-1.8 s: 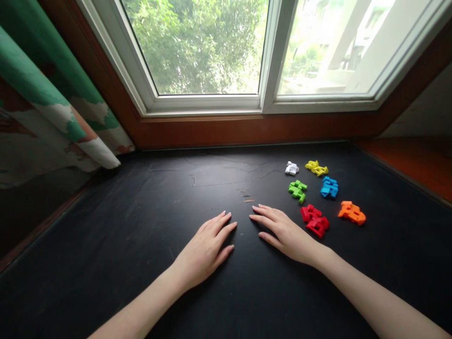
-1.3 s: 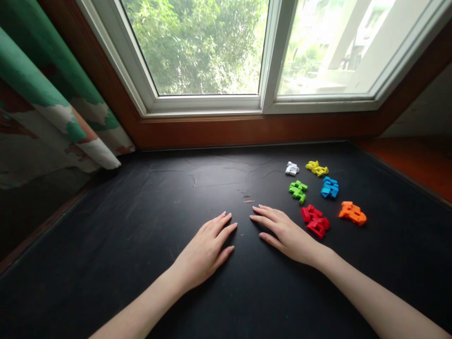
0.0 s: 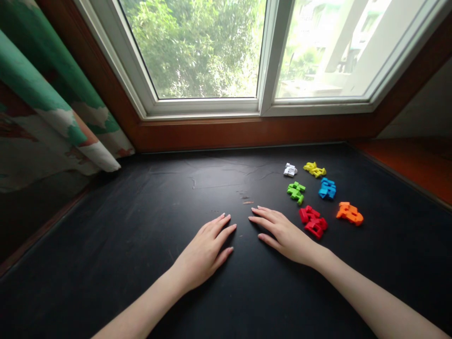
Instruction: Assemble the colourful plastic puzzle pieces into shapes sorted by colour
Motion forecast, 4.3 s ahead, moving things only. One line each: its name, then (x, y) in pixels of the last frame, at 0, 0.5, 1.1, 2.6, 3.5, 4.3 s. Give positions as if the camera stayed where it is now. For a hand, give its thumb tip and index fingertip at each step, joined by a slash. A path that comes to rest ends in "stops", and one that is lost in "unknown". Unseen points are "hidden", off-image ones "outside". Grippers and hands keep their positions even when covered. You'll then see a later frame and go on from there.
pile of colourful plastic puzzle pieces: (318, 197) (318, 197) (310, 197) (288, 201) (255, 208) (237, 206)
left hand: (228, 247)/(237, 228) (229, 246)/(237, 227) (228, 246)/(237, 226) (300, 253)/(299, 228) (227, 206)/(229, 194) (224, 235)/(234, 228)
right hand: (260, 234)/(249, 220) (295, 187)/(289, 173) (296, 162)/(292, 162) (285, 181)/(278, 177) (260, 207)/(250, 197) (257, 206)/(250, 194)

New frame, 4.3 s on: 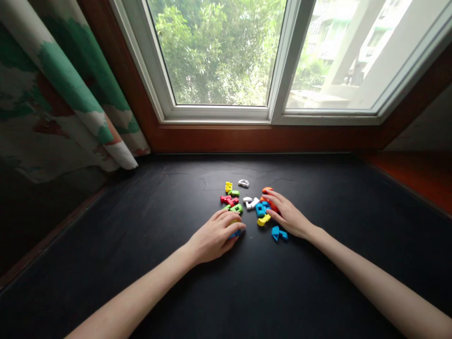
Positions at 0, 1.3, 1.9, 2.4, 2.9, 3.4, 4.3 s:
pile of colourful plastic puzzle pieces: (250, 207) (212, 206) (228, 208) (211, 213) (206, 199) (205, 200) (211, 204)
left hand: (236, 234)/(246, 229) (187, 222)/(193, 214) (220, 209)/(222, 197) (193, 230)/(198, 227) (196, 227)/(201, 221) (198, 221)/(201, 209) (193, 206)/(197, 208)
right hand: (267, 209)/(260, 197) (218, 196)/(212, 193) (268, 219)/(263, 199) (217, 239)/(206, 225) (224, 184)/(222, 175) (222, 214)/(215, 198) (232, 192)/(229, 183)

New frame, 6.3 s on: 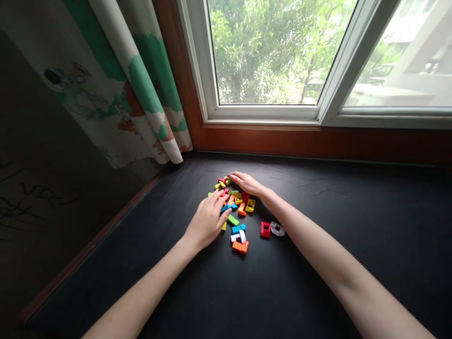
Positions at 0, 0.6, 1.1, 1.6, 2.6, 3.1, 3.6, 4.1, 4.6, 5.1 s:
pile of colourful plastic puzzle pieces: (237, 207) (227, 207) (216, 197) (212, 195) (215, 197) (210, 197) stops
blue rectangular puzzle piece with a hole: hidden (205, 224) (189, 228) (188, 228) (190, 222) stops
left hand: (229, 209)/(229, 197) (283, 248)/(287, 231) (236, 215)/(242, 202) (235, 206)/(239, 194) (219, 220)/(227, 206) (242, 222)/(244, 206) (267, 255)/(275, 232) (264, 256)/(274, 235) stops
right hand: (229, 177)/(227, 176) (291, 199)/(284, 196) (312, 225)/(303, 214) (314, 220)/(306, 210) (316, 219)/(309, 209) (309, 225)/(302, 215) (304, 243)/(295, 226) stops

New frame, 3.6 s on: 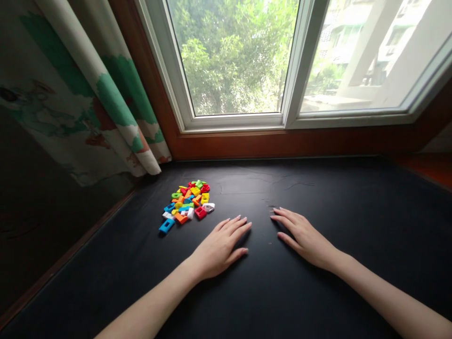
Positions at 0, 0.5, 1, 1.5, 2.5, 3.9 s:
pile of colourful plastic puzzle pieces: (187, 202) (187, 202) (187, 202) (187, 202) (188, 202) (230, 206)
blue rectangular puzzle piece with a hole: (167, 226) (167, 226) (167, 226) (167, 226) (167, 226) (209, 219)
left hand: (245, 249)/(252, 226) (243, 251)/(251, 229) (243, 251)/(251, 230) (243, 251)/(251, 230) (176, 181)/(179, 176) (235, 172)/(240, 179)

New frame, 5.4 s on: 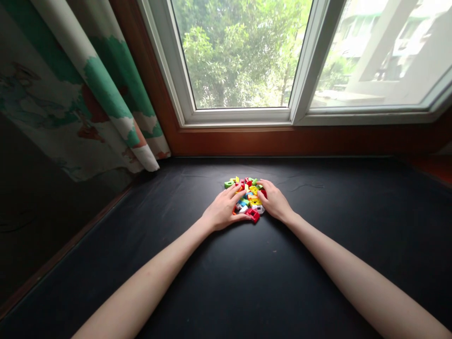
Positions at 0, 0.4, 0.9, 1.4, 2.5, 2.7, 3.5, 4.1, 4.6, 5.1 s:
pile of colourful plastic puzzle pieces: (246, 197) (247, 192) (247, 191) (245, 191) (247, 187) stops
blue rectangular puzzle piece with a hole: hidden hidden (225, 203) (225, 203) (223, 199) (222, 198) (226, 204) (245, 230) (250, 223) (251, 226)
left hand: (251, 219)/(247, 192) (250, 207)/(246, 186) (257, 221)/(264, 208) (259, 229)/(259, 213) (234, 200)/(236, 201) (227, 201)/(226, 192) (229, 207)/(226, 198) (251, 237)/(242, 221) (249, 228)/(248, 217) (248, 228)/(247, 223)
right hand: (259, 191)/(254, 183) (261, 188)/(259, 179) (276, 200)/(270, 189) (273, 219)/(262, 204) (266, 212)/(257, 198) (269, 212)/(260, 200) (271, 212)/(263, 202) (245, 227)/(249, 224) (252, 224)/(254, 221) (251, 226)/(254, 222)

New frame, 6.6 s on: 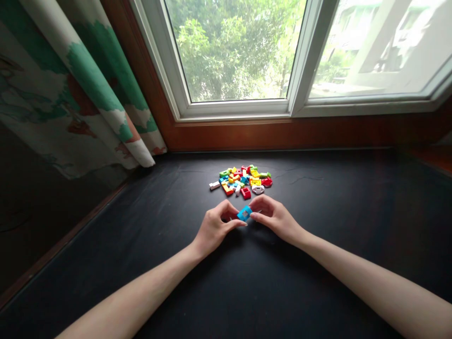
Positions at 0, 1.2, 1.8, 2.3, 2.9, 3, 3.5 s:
left hand: (247, 222)/(236, 218) (247, 225)/(239, 225) (247, 226)/(246, 213) (246, 223)/(240, 215) (246, 222)/(238, 215) (246, 221)/(238, 215) (243, 212)/(242, 211)

